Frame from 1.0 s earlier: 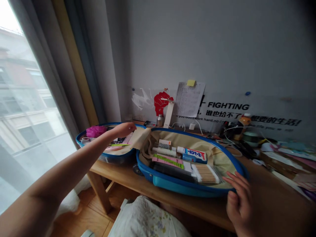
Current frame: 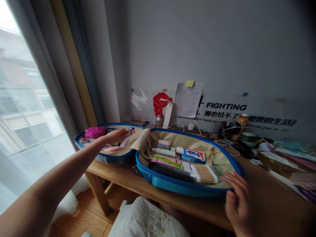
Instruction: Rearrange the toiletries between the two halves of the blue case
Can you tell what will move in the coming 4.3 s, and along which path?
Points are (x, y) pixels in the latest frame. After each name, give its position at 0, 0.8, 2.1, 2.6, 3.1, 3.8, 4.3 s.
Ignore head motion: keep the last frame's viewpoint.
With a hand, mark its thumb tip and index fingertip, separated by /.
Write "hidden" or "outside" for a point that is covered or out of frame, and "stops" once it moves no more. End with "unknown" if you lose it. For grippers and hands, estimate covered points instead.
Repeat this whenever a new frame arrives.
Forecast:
round pink sponge puff: (113, 149) (113, 149) (113, 149) (114, 144) (114, 141) (166, 157) (165, 164)

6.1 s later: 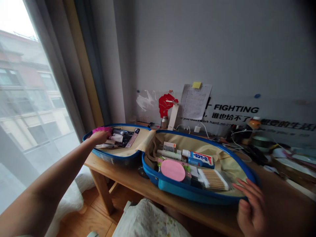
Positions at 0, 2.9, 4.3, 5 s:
cream cosmetic tube: (109, 142) (170, 156) stops
white cosmetic tube: (117, 138) hidden (167, 136) (173, 151)
left hand: (107, 138)/(111, 137) (141, 129)/(140, 126) (161, 138)/(162, 135) (167, 152)/(167, 149)

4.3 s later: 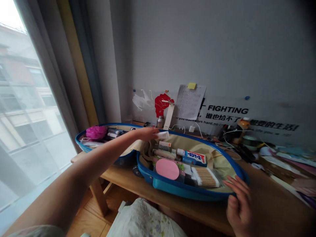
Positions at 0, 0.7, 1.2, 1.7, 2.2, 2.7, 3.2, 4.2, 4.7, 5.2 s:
white cosmetic tube: (162, 135) (168, 150) (165, 151) stops
small white stick tube: hidden hidden hidden hidden hidden (115, 132) (162, 138) (163, 147) stops
left hand: (157, 137)/(157, 135) (162, 151)/(162, 148) (164, 149)/(162, 147) (126, 128)/(125, 125) (115, 138)/(115, 134) (119, 135)/(118, 132) (164, 141)/(164, 138) unknown

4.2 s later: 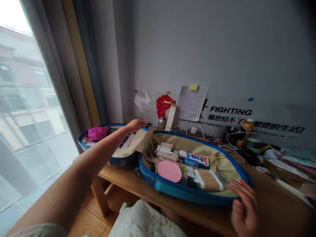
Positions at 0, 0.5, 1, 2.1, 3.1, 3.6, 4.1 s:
magenta bath pouf: (98, 133) (98, 133) (98, 133) (98, 133) (98, 133) (98, 133) (105, 127)

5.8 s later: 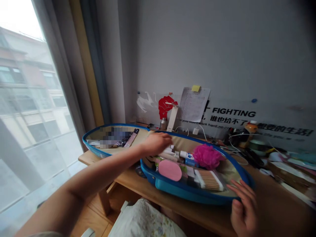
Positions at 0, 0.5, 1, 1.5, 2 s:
white wipes packet: (96, 144) (104, 144) (115, 120) (186, 142) (190, 159)
left hand: (167, 144)/(170, 144) (112, 143)/(110, 141) (117, 121)/(113, 127) (176, 143)/(184, 141) (187, 172)/(192, 160)

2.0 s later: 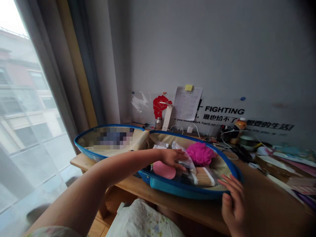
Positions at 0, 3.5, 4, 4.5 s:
multipack of dark toothbrushes: (116, 138) (121, 132) (125, 122) (159, 150)
left hand: (182, 169)/(186, 157) (113, 138)/(118, 130) (114, 131)/(122, 122) (146, 148)/(157, 148)

